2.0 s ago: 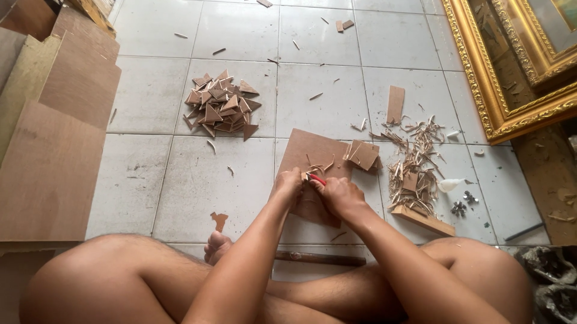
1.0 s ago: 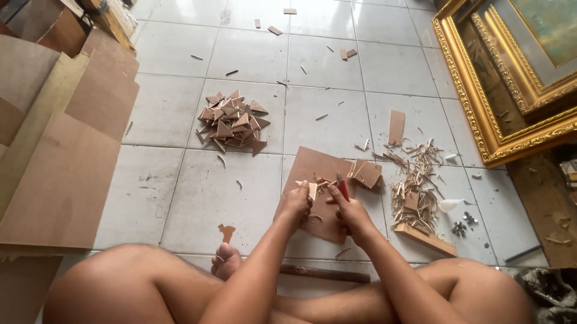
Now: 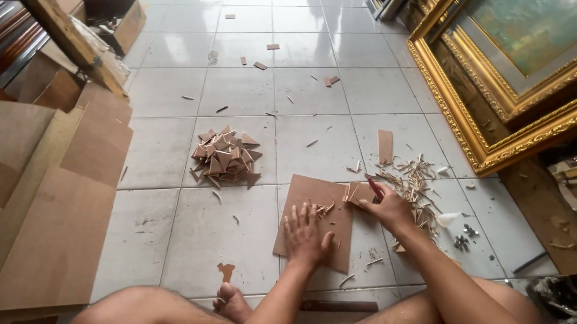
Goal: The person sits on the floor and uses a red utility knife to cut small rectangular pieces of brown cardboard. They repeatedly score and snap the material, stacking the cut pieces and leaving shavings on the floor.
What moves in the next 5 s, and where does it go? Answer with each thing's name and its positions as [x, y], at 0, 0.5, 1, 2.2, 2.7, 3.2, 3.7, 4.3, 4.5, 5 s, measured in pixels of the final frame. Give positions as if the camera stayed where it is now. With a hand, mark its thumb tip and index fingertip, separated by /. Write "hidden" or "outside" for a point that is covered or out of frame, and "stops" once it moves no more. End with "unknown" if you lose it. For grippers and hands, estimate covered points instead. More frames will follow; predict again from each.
red utility knife: [375, 188] [375, 190] [346, 202] [309, 203] [307, 203] [318, 227] [348, 229] [309, 195] [306, 191] [309, 200]
small brown cardboard piece: [363, 193] [364, 191] [333, 202] [300, 209] [299, 209] [308, 210] [310, 206] [301, 202] [299, 198] [302, 204]
bunch of cardboard shavings: [324, 211] [347, 208] hidden hidden hidden hidden hidden hidden hidden hidden
left hand: [332, 233]/[313, 205] [354, 249]/[346, 215] [315, 213]/[316, 212] [304, 218]/[298, 215] [304, 218]/[293, 213] [303, 217]/[293, 214] [309, 205]/[309, 194] [298, 211]/[296, 207] [300, 209]/[296, 205] [303, 209]/[292, 203]
right hand: [360, 202]/[372, 184] [355, 205]/[374, 187] [327, 221]/[340, 198] [311, 213]/[318, 213] [310, 215]/[315, 213] [323, 241]/[329, 233] [343, 239]/[340, 246] [308, 204]/[315, 206] [307, 202]/[316, 202] [313, 214]/[317, 213]

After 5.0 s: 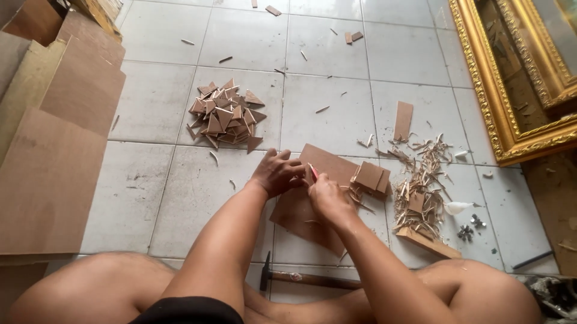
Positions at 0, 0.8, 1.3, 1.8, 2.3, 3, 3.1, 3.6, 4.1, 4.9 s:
red utility knife: [314, 173] [354, 178] [333, 191] [359, 173] [343, 181] [312, 173] [311, 172] [314, 190] [350, 201] [358, 176]
small brown cardboard piece: [306, 176] [319, 170] [311, 205] [327, 170] [306, 182] [302, 180] [302, 179] [305, 186] [305, 184] [325, 190]
left hand: [306, 181]/[296, 175] [313, 174]/[311, 168] [305, 207]/[304, 199] [324, 171]/[321, 164] [306, 184]/[301, 177] [294, 191]/[296, 186] [295, 191]/[297, 185] [302, 189]/[297, 182] [310, 195]/[302, 185] [324, 187]/[318, 178]
right hand: [317, 188]/[321, 188] [342, 189]/[344, 185] [322, 202]/[324, 196] [342, 177]/[343, 180] [336, 184]/[333, 186] [308, 185]/[318, 187] [310, 184]/[318, 186] [319, 204]/[323, 203] [343, 207]/[343, 214] [340, 181]/[343, 179]

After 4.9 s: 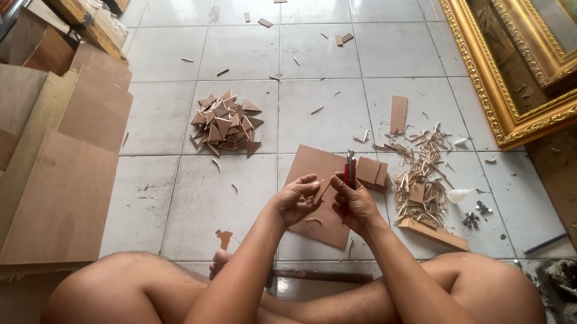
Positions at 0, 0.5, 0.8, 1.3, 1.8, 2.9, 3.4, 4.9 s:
red utility knife: [350, 172] [349, 171] [345, 177] [337, 182] [326, 190] [320, 204] [320, 204] [319, 199]
small brown cardboard piece: [321, 189] [315, 186] [302, 183] [307, 186] [300, 187] stops
left hand: [319, 185]/[313, 177] [313, 183]/[305, 181] [312, 180]/[296, 171] [314, 181]/[311, 188] [303, 186]/[300, 187] [300, 193]/[304, 199] [298, 190]/[304, 197] [303, 195]/[303, 197]
right hand: [332, 178]/[336, 176] [326, 181]/[335, 180] [328, 182]/[332, 184] [321, 185]/[326, 192] [326, 199]/[321, 200] [322, 210]/[327, 214] stops

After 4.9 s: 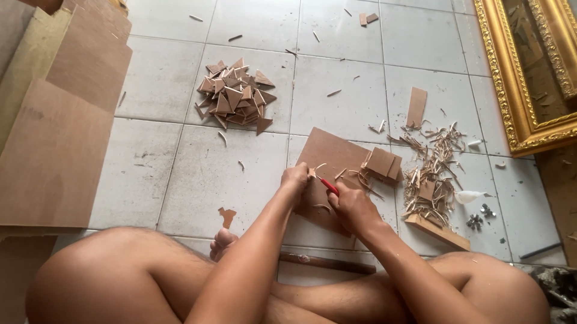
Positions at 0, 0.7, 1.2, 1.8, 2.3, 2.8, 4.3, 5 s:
red utility knife: [328, 185] [327, 182] [324, 178] [354, 177] [346, 176] [336, 195] [333, 191] [333, 184]
small brown cardboard piece: [311, 173] [311, 171] [312, 173] [334, 181] [326, 176] [319, 178] stops
left hand: [312, 180]/[310, 181] [314, 179]/[314, 180] [312, 176]/[311, 180] [332, 182]/[320, 186] [319, 178]/[317, 181] [311, 175]/[316, 184] stops
right hand: [330, 196]/[334, 198] [328, 191]/[332, 193] [325, 187]/[330, 189] [340, 181]/[342, 194] [331, 180]/[331, 193] [334, 196]/[342, 210] [329, 192]/[341, 203] [330, 184]/[344, 197]

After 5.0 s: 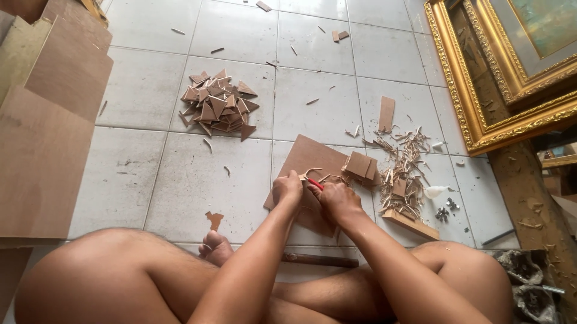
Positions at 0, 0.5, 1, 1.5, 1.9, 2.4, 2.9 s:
red utility knife: [315, 184] [327, 177] [286, 103] [373, 154] [336, 184] [354, 166] [340, 182]
small brown cardboard piece: [302, 178] [302, 171] [254, 100] hidden hidden hidden hidden
brown cardboard triangle half: hidden hidden hidden [336, 192] [328, 196] [334, 185] [301, 172]
left hand: [292, 174]/[295, 180] [295, 166]/[302, 180] [262, 160]/[290, 172] [315, 170]/[311, 179] [319, 193]/[316, 182] [336, 187]/[339, 161] [304, 173]/[306, 174]
right hand: [311, 183]/[325, 196] [314, 174]/[316, 195] [273, 110]/[273, 119] [357, 168]/[364, 158] [331, 203]/[337, 184] [337, 173]/[341, 184] [332, 187]/[334, 188]

